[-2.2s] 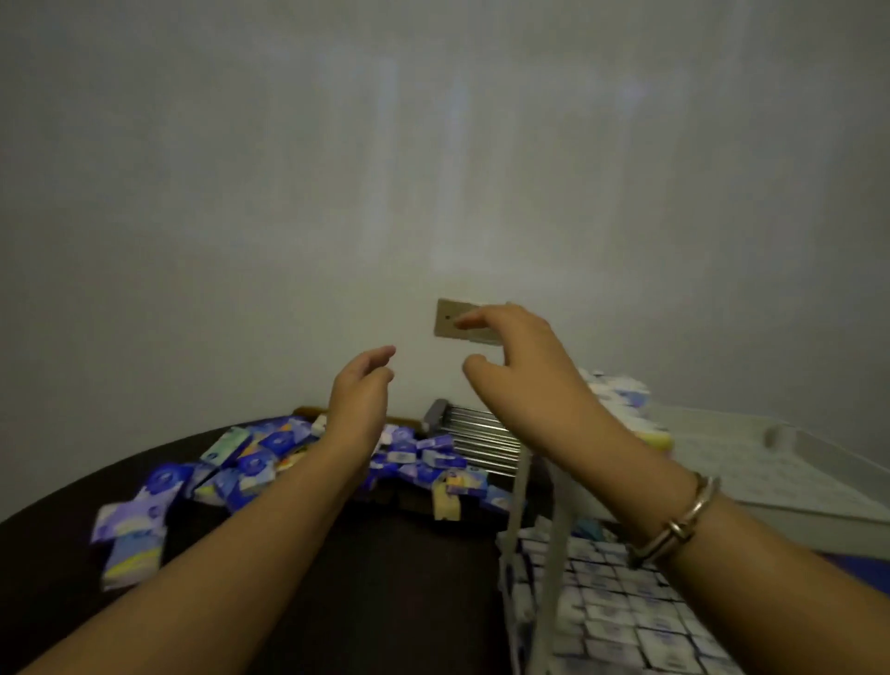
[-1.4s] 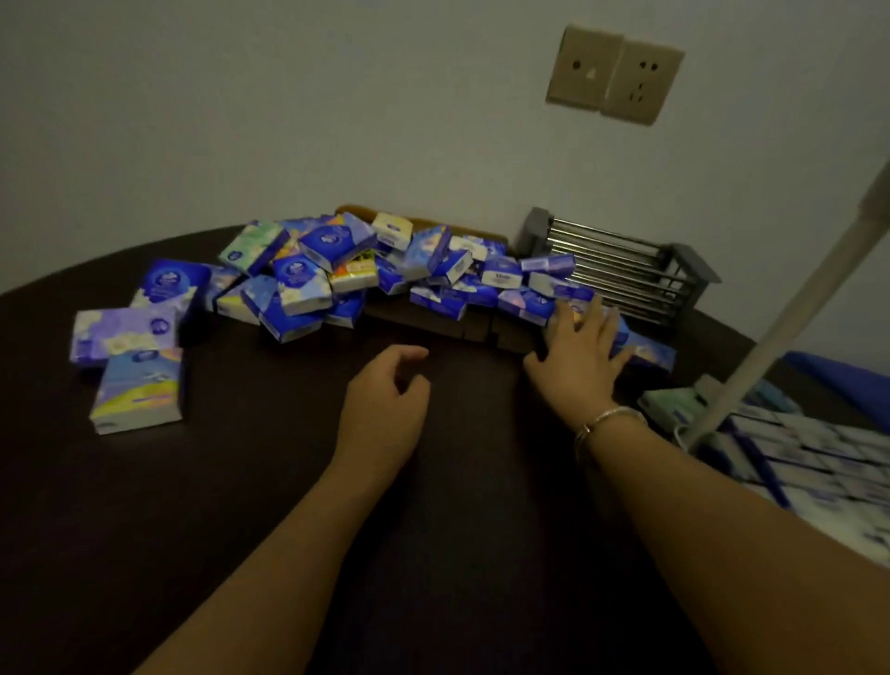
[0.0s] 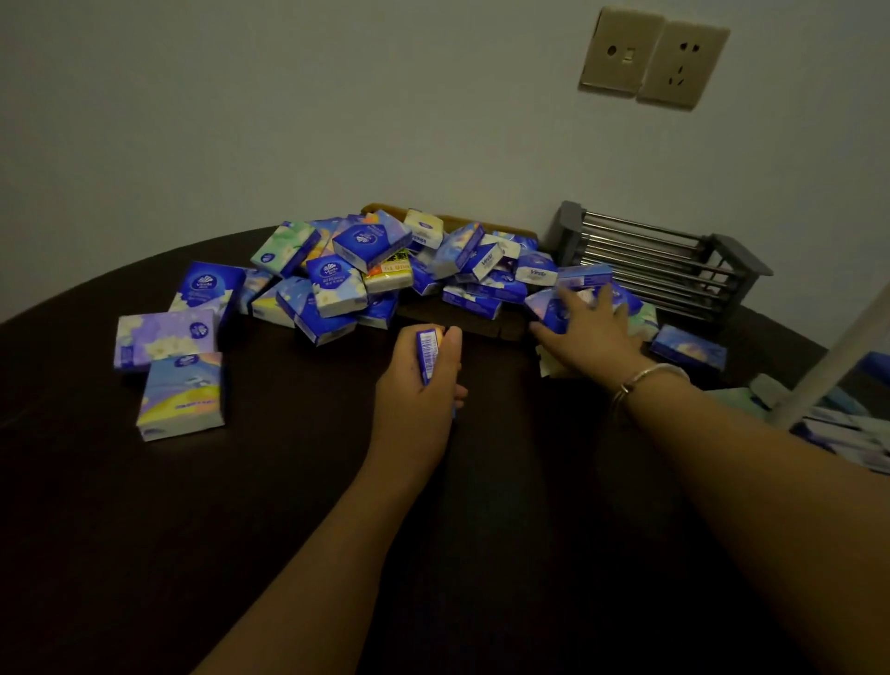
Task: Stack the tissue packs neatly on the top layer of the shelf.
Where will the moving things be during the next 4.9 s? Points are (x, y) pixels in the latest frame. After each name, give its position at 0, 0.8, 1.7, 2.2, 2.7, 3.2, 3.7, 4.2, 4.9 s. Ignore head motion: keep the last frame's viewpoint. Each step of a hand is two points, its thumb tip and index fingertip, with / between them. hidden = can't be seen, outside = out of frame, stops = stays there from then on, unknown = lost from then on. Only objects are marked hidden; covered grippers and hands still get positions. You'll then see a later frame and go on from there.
bunch of blue tissue packs: (428, 353) (407, 349) hidden hidden hidden hidden hidden hidden hidden
bunch of light blue, lavender and navy tissue packs: (181, 352) (181, 352) (181, 352) (181, 352) (181, 352) (181, 352) (181, 352) (181, 352) (116, 338)
left hand: (453, 326)/(461, 332) (437, 324)/(382, 311) (499, 145)/(596, 171) unknown
right hand: (529, 328)/(560, 285) (467, 298)/(447, 306) (611, 224)/(566, 126) unknown

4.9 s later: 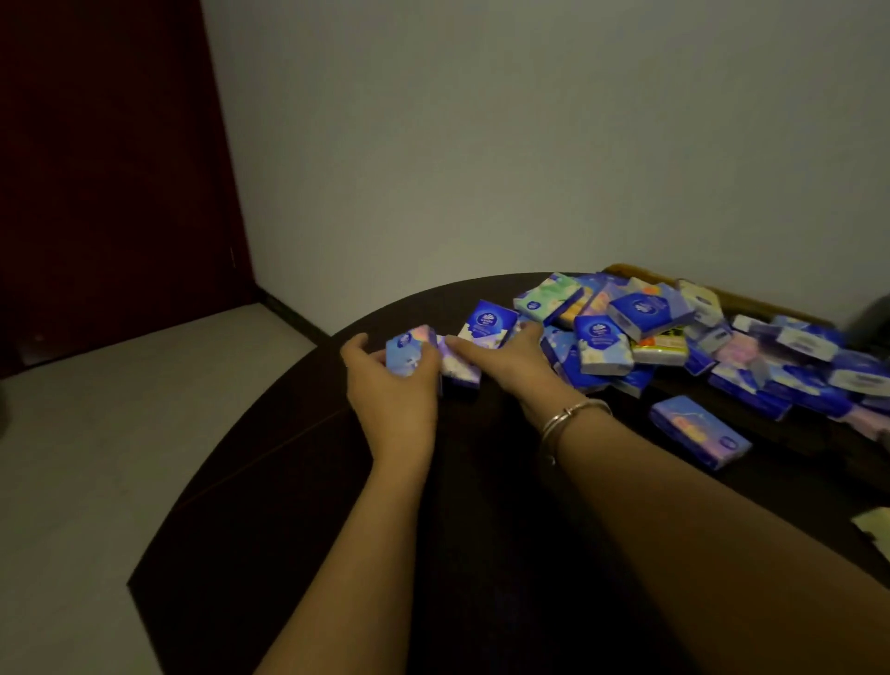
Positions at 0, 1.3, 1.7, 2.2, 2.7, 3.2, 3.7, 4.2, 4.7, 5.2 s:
lilac and pink tissue pack: (699, 430) (699, 430) (699, 430) (699, 430) (699, 430) (699, 430) (699, 430) (699, 430) (684, 433) (661, 406)

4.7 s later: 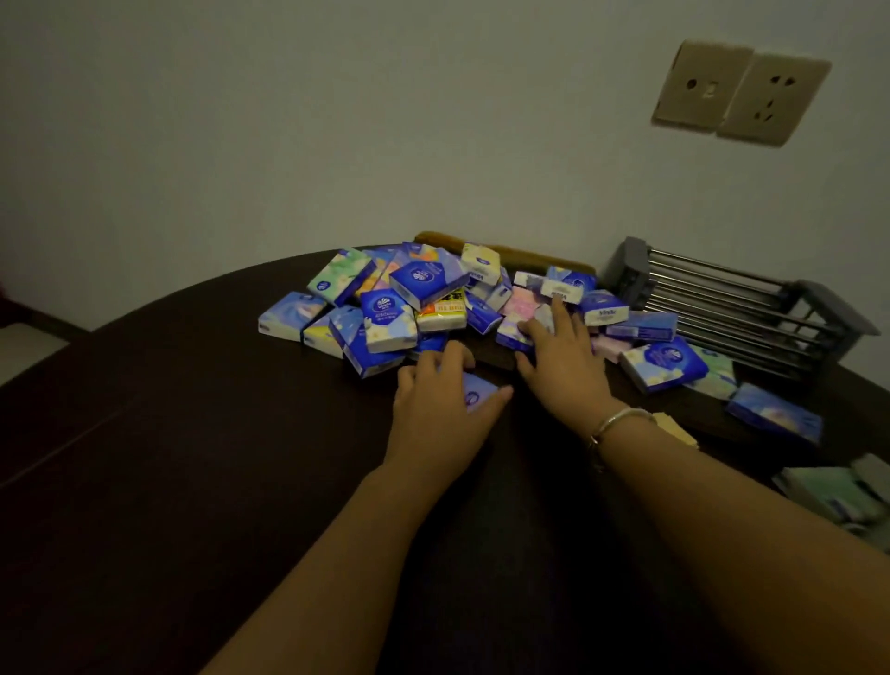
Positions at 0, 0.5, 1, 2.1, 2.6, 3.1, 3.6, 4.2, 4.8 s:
lilac and pink tissue pack: (473, 392) (448, 374) (509, 382) hidden outside outside outside stops
left hand: (510, 384)/(476, 357) (501, 398)/(440, 338) (594, 432)/(499, 303) unknown
right hand: (515, 353)/(520, 320) (528, 386)/(520, 321) (562, 369)/(551, 368) unknown

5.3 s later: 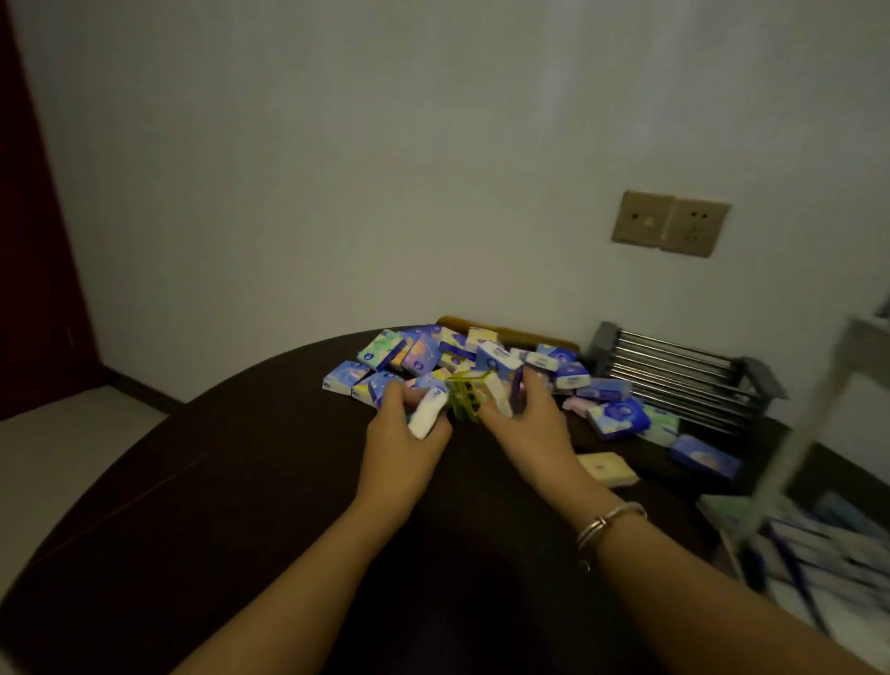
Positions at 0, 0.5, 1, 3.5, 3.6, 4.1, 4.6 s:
blue and white tissue pack: (427, 409) outside outside outside outside outside outside
dark blue tissue pack: (512, 391) outside outside outside outside outside outside
yellow-green printed tissue pack: (473, 394) outside outside outside outside outside outside
left hand: (447, 415)/(428, 404) outside outside outside outside outside outside
right hand: (482, 396)/(503, 357) outside outside outside outside outside outside

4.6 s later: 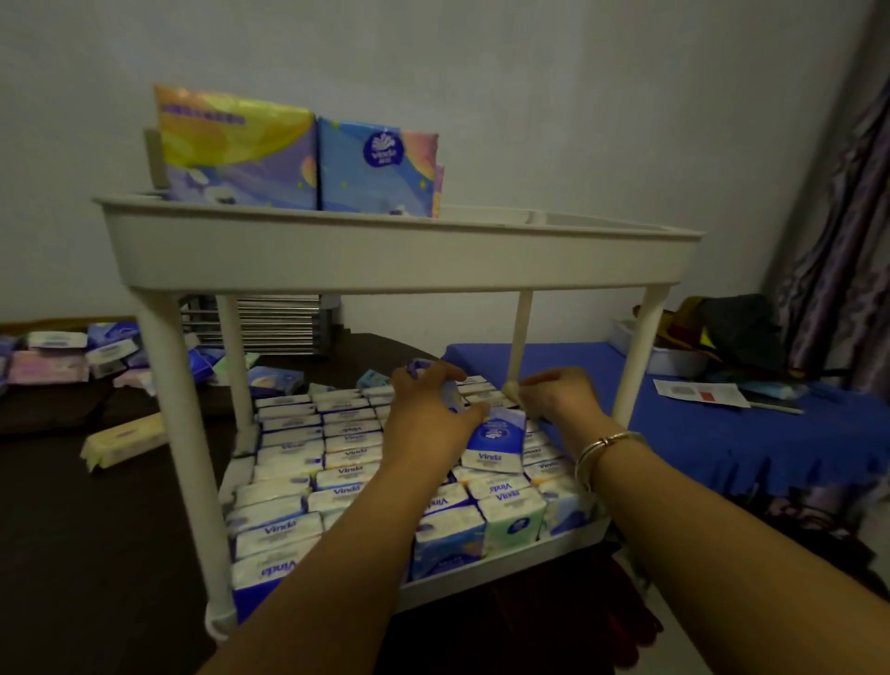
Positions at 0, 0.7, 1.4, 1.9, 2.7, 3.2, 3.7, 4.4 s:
blue and white tissue pack: (437, 385) (432, 379) (449, 379) (475, 381) hidden hidden hidden hidden
dark blue tissue pack: (495, 440) (491, 440) (538, 404) (539, 418) hidden hidden hidden hidden
left hand: (489, 397)/(462, 368) (459, 391)/(457, 373) (457, 389)/(428, 328) (474, 377)/(463, 371) (485, 415)/(486, 397) (476, 409)/(489, 403) (274, 483)/(317, 467) outside
right hand: (510, 385)/(521, 388) (468, 462)/(489, 398) (532, 397)/(535, 403) (547, 384)/(556, 385) (536, 387)/(558, 387) (540, 456)/(559, 438) (415, 467)/(411, 441) outside

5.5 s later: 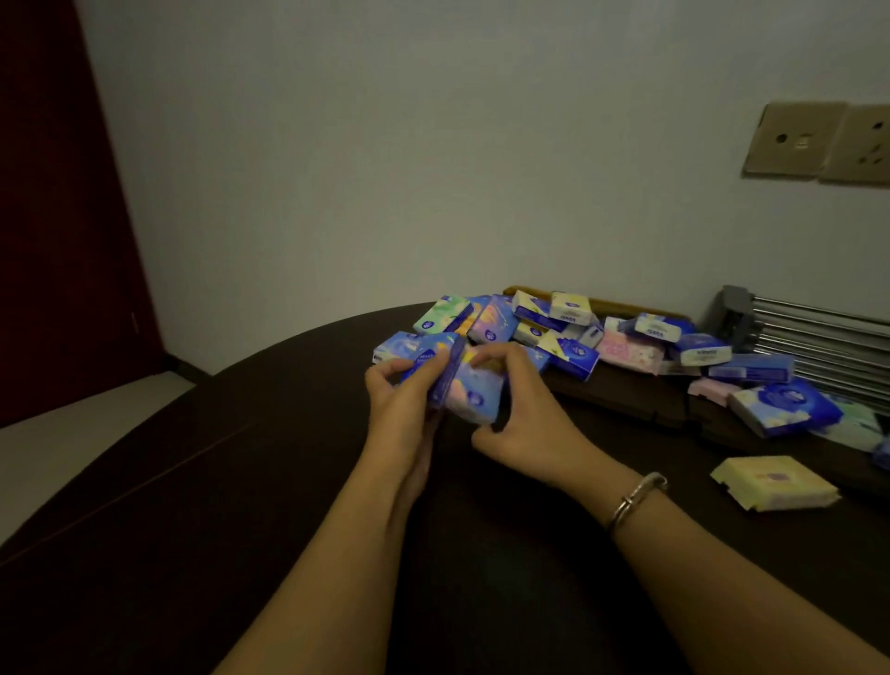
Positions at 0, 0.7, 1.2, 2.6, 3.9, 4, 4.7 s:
bunch of blue patterned tissue packs: (455, 379) (451, 388) (747, 240) hidden hidden hidden hidden
blue and pink tissue pack: (492, 320) (492, 320) (492, 320) (492, 320) (492, 320) (492, 320) (485, 356)
left hand: (450, 351)/(421, 356) (440, 366)/(428, 356) (820, 96)/(714, 75) unknown
right hand: (470, 430)/(471, 361) (502, 415)/(527, 382) outside/(874, 215) unknown

